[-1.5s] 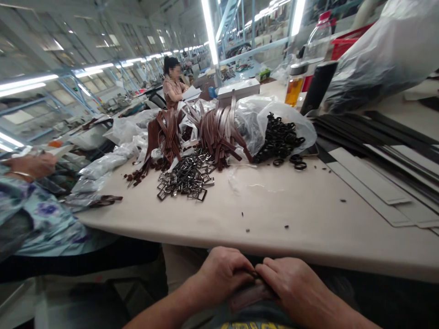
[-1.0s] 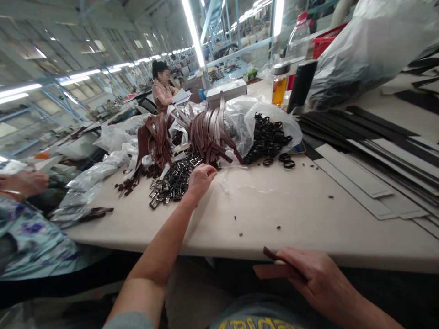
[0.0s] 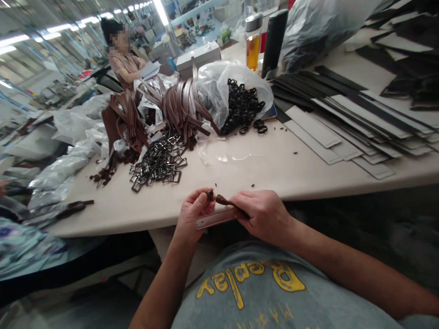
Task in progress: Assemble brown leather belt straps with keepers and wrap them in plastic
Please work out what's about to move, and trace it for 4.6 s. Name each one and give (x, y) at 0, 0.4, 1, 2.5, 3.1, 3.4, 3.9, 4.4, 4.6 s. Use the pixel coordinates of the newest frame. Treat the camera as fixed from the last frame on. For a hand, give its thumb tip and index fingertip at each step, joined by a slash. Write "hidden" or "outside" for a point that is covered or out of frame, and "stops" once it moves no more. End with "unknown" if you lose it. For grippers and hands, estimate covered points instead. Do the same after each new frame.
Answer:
brown leather strap in plastic wrap: (230, 204) (232, 215) (231, 215) (241, 233) (291, 236) (246, 187) (321, 185) (306, 233) (275, 258)
bare brown leather strap: (219, 217) (220, 230) (221, 228) (216, 221) (225, 178) (283, 98) outside outside (436, 219)
small brown leather keeper loop: (210, 196) (221, 211) (224, 211) hidden hidden hidden hidden hidden hidden
left hand: (206, 194)/(208, 191) (226, 218)/(224, 209) (225, 216)/(221, 212) (239, 230)/(233, 223) (225, 207)/(230, 191) (270, 214)/(264, 190) (232, 224)/(242, 230) (233, 261)/(238, 246) (242, 264)/(237, 253)
right hand: (235, 207)/(237, 213) (236, 219)/(237, 226) (233, 219)/(235, 225) (238, 229)/(243, 233) (236, 200)/(244, 207) (225, 105)/(244, 135) (431, 106)/outside (427, 192)/outside (370, 223)/(364, 220)

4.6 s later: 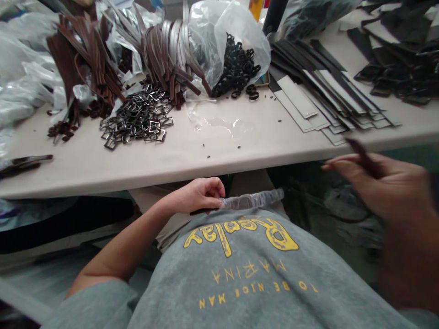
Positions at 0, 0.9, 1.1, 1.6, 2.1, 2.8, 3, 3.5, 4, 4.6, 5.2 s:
brown leather strap in plastic wrap: (252, 199) (243, 194) (242, 193) (241, 193) (237, 192) (238, 198) (229, 204) (222, 189) (213, 190) (219, 187) (235, 197)
bare brown leather strap: (367, 161) (261, 196) (261, 194) (257, 185) (252, 195) (260, 189) (253, 192) (275, 189) (282, 181) (283, 182) (292, 200)
left hand: (224, 206)/(221, 199) (193, 177)/(199, 170) (204, 186)/(212, 176) (219, 186)/(220, 186) (225, 190)/(222, 191) (225, 208)/(233, 207) (234, 204)/(237, 197) (190, 179)/(183, 181) (164, 186)/(159, 183) (176, 185)/(171, 188) (192, 185)/(188, 184)
right hand: (326, 169)/(321, 169) (253, 200)/(262, 207) (251, 200)/(261, 208) (249, 194)/(258, 202) (250, 196)/(258, 203) (257, 188)/(254, 189) (251, 192)/(253, 197) (271, 196)/(264, 194) (276, 195)/(272, 198) (275, 193)/(273, 197) (279, 204)/(287, 216)

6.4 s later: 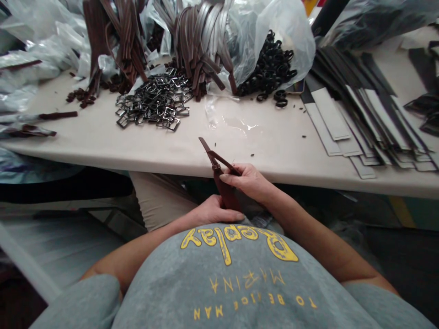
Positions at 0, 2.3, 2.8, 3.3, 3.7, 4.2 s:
brown leather strap in plastic wrap: (235, 208) hidden hidden (217, 207) (218, 215) (215, 209)
bare brown leather strap: (228, 165) hidden hidden hidden hidden (223, 203)

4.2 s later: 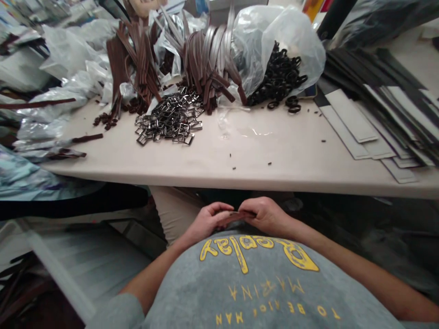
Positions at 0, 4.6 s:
brown leather strap in plastic wrap: (235, 222) (233, 206)
left hand: (231, 210)/(230, 209) (245, 220)/(239, 213)

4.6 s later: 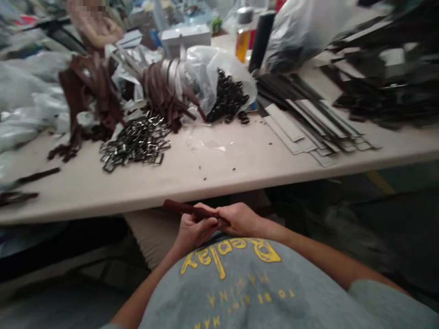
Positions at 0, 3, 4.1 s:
brown leather strap in plastic wrap: (206, 215) (117, 175) (97, 180)
bare brown leather strap: (224, 222) hidden (226, 189)
left hand: (215, 225)/(211, 220) (73, 168)/(51, 168) (175, 176)/(185, 173)

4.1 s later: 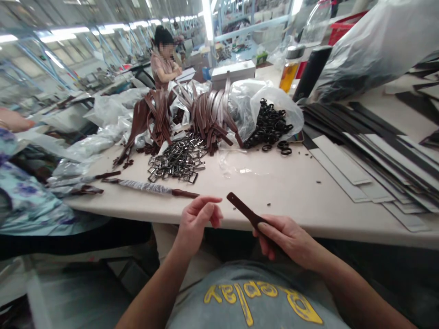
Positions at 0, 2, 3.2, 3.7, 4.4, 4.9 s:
bare brown leather strap: (262, 228) hidden hidden hidden (253, 219) (248, 217)
clear plastic sleeve: hidden hidden hidden (178, 121) (217, 187) (227, 208)
left hand: (212, 206)/(220, 202) (253, 176)/(240, 181) (190, 139)/(190, 140) (177, 124)/(178, 126) (212, 217)/(221, 214) (225, 245)/(234, 246)

